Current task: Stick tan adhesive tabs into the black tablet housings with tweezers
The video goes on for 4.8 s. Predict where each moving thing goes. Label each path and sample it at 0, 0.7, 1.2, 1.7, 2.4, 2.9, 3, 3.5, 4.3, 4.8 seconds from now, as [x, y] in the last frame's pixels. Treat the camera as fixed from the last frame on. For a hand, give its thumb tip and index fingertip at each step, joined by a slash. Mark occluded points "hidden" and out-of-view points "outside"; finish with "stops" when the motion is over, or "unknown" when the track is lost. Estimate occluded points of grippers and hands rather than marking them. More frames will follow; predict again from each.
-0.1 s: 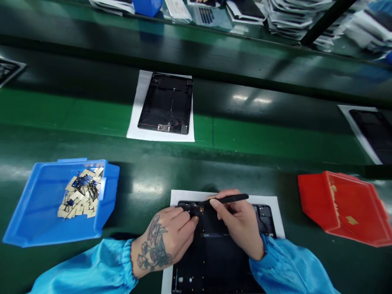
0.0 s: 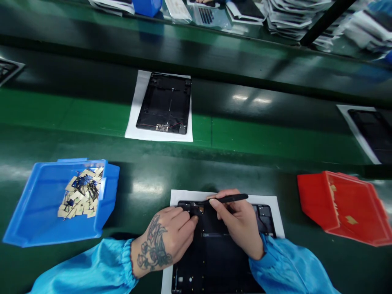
black tweezers: [227, 199] [223, 198] [219, 203] [229, 205] [226, 198] [227, 199] [232, 200] [232, 201] [214, 213] [213, 219]
left hand: [193, 226]/[197, 223] [191, 223]/[193, 207] [191, 219]/[192, 204] [190, 218]/[192, 204] [191, 218]/[192, 204] [190, 219]/[196, 204] [190, 219]/[197, 204] [186, 221]/[203, 204] [184, 219]/[196, 218] [183, 217]/[192, 220]
right hand: [213, 200]/[217, 199] [211, 198]/[214, 198] [208, 203]/[209, 202] [217, 206]/[221, 204] [217, 197]/[219, 195] [217, 198]/[220, 199] [223, 198]/[225, 199] [223, 198]/[225, 199] [204, 213]/[201, 210] [204, 218]/[200, 216]

